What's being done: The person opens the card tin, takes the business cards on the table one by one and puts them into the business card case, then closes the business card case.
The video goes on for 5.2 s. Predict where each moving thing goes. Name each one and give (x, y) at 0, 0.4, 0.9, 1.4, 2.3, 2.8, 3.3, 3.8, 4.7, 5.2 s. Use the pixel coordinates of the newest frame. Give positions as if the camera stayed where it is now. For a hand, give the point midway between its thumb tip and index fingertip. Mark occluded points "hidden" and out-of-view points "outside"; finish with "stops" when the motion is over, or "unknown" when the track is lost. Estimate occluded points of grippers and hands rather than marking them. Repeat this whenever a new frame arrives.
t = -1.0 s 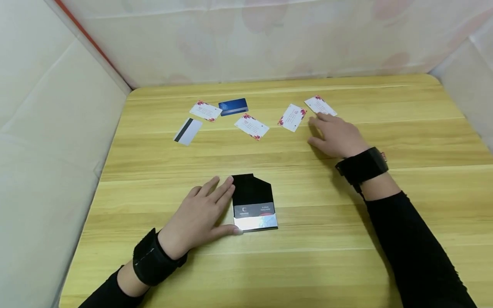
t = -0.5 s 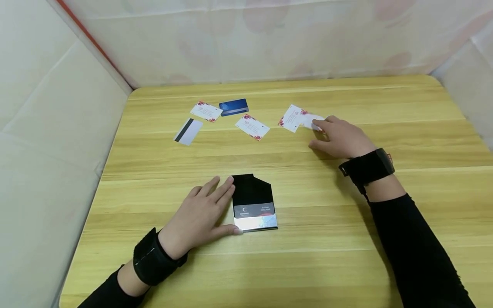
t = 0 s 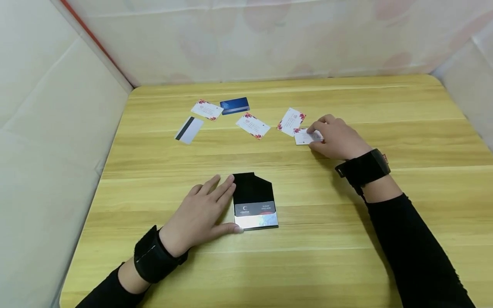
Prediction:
white floral business card: (309, 136) (306, 137) (298, 148) (299, 152) (298, 152) (284, 158) (260, 180) (254, 191) (254, 206) (254, 211)
right hand: (315, 139) (314, 135) (305, 156) (307, 153) (307, 149) (294, 153) (269, 173) (260, 182) (257, 200) (256, 206)

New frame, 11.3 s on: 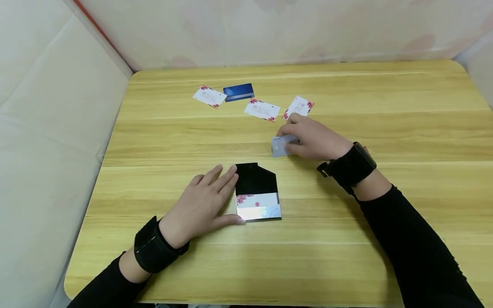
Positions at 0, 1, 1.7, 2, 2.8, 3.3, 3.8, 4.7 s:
silver card with magnetic stripe: (286, 145) (259, 187) (257, 200) stops
white floral business card: (299, 108) (299, 108) (299, 108) (299, 108) (296, 108) (279, 144) (284, 147) (288, 145)
right hand: (286, 145) (254, 180) (254, 199) (254, 202) (291, 129) (281, 147) (286, 145) (287, 150)

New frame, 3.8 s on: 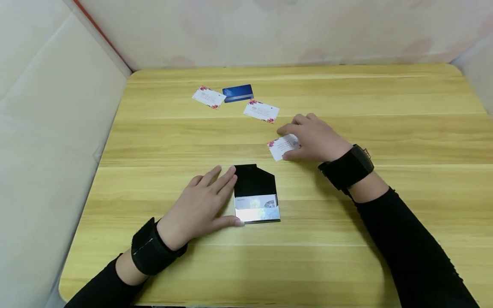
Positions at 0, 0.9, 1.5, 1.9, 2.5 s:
white floral business card: (284, 147) (288, 146) (292, 145) (289, 141) (274, 153)
right hand: (285, 146) (286, 151) (297, 147) (296, 136) (279, 147)

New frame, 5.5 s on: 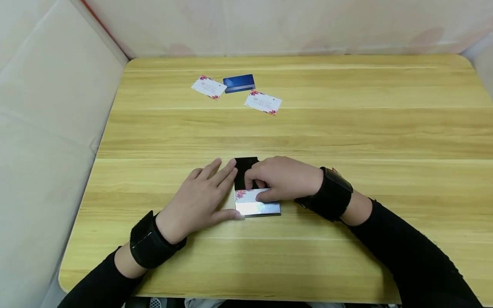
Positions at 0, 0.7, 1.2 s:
right hand: (258, 196) (256, 173) (263, 120)

